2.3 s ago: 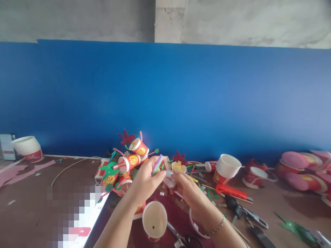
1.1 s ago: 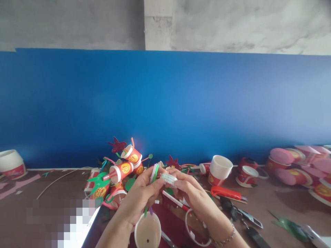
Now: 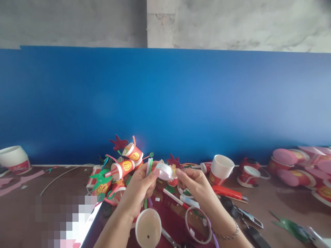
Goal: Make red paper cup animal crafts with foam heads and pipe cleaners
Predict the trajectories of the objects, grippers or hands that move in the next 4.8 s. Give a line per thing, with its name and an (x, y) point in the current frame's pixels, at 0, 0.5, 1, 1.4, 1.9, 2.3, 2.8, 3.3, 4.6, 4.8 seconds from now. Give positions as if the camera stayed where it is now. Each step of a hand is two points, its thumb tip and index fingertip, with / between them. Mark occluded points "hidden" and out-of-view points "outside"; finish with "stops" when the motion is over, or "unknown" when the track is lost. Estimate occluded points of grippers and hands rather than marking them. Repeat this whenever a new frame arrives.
bunch of green and purple straws: (148, 176) (156, 177) (155, 177) (149, 174) (160, 178) (157, 176) (160, 177) (157, 175) (151, 171) (152, 173)
small roll of clear tape: (164, 172) (170, 175) (172, 177) (175, 176) (173, 179) (173, 177) (171, 172) (170, 175) (168, 178) (169, 182)
left hand: (161, 166)/(162, 166) (171, 175)/(171, 167) (165, 168)/(167, 170) (162, 170)/(159, 162) (174, 175)/(173, 169) (169, 171)/(168, 164) (167, 174)/(169, 169) (165, 172)/(165, 179) (164, 168)/(161, 175) (166, 170)/(161, 173)
right hand: (175, 169)/(180, 185) (172, 175)/(167, 181) (175, 178)/(171, 188) (179, 172)/(181, 187) (179, 182)/(172, 183) (177, 187)/(172, 183) (168, 177)/(163, 177) (169, 182)/(163, 179) (168, 180)/(165, 172) (167, 181)/(164, 175)

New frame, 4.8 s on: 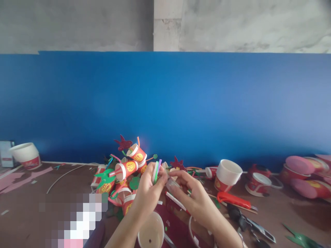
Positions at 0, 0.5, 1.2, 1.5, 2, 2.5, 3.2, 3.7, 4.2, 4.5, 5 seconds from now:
bunch of green and purple straws: (156, 174) (161, 175) (171, 176) (174, 180) (174, 183) (174, 183) (176, 183) (174, 181) (173, 178) (172, 179) (170, 175)
small roll of clear tape: (173, 185) (185, 185) (183, 174) (184, 173) (184, 174) (184, 173) (185, 174) (187, 172) (187, 171) (185, 174) (188, 169)
left hand: (170, 172)/(165, 175) (172, 174)/(173, 173) (174, 178)/(178, 180) (181, 180)/(180, 193) (183, 183)/(185, 195) (184, 184)/(185, 186) (184, 182)/(185, 192) (182, 180)/(185, 187) (179, 177)/(180, 184) (179, 177)/(179, 186) (175, 176)/(176, 186)
right hand: (171, 183)/(167, 177) (179, 180)/(178, 184) (176, 175)/(180, 166) (178, 175)/(181, 166) (178, 176)/(181, 166) (178, 174)/(181, 166) (178, 175)/(182, 165) (182, 175)/(183, 164) (182, 178)/(182, 165) (181, 180)/(180, 168) (183, 173)/(185, 162)

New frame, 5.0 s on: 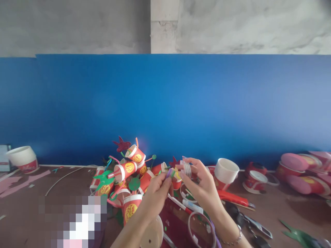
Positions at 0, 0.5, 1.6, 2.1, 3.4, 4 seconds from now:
right hand: (181, 173)/(183, 162) (181, 175)/(183, 164) (171, 177)/(176, 188) (172, 177)/(176, 189) (173, 175)/(174, 186) (173, 174)/(174, 185)

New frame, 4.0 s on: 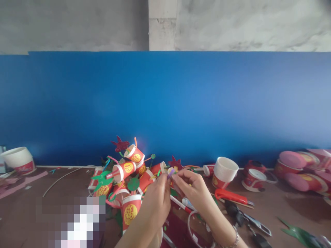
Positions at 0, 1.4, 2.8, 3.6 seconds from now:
bunch of green and purple straws: (170, 175) (172, 176) (171, 177) (165, 182)
left hand: (170, 179)/(173, 187) (170, 181)/(174, 189) (168, 171)/(167, 184) (170, 183)/(172, 186)
right hand: (172, 174)/(174, 185) (173, 177)/(175, 186) (173, 182)/(168, 173) (177, 175)/(176, 177)

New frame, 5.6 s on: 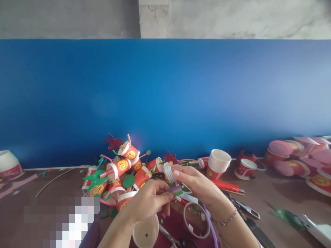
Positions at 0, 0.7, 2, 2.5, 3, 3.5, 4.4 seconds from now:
bunch of green and purple straws: (173, 191) (171, 196) (158, 169) (155, 166) (162, 172) (168, 185) (165, 185)
left hand: (177, 193)/(173, 203) (174, 198)/(174, 210) (164, 169)/(161, 179) (158, 168)/(156, 175) (163, 174)/(161, 181) (169, 186)/(168, 192) (167, 188)/(167, 196)

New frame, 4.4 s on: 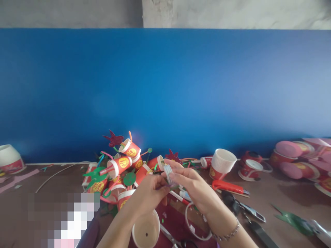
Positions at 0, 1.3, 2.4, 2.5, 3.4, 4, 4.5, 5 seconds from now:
bunch of green and purple straws: (167, 185) (155, 166) (170, 186) (169, 187) (157, 169) (153, 171) (154, 174) (156, 174)
small roll of clear tape: (169, 174) (169, 178) (167, 172) (167, 173) (166, 179) (163, 181) (159, 182) (159, 180)
black-handled scissors: (175, 242) (175, 242) (175, 242) (175, 242) (175, 242) (175, 242) outside (181, 225)
left hand: (169, 188)/(169, 196) (158, 168)/(158, 173) (172, 186)/(164, 195) (172, 187)/(167, 193) (159, 170)/(159, 177) (159, 171)/(158, 176) (155, 178)/(155, 179) (156, 176)/(158, 176)
right hand: (168, 173)/(164, 181) (168, 177)/(174, 194) (174, 170)/(162, 169) (173, 169)/(163, 168) (166, 178)/(167, 191) (171, 187)/(167, 185) outside/(177, 242) unknown

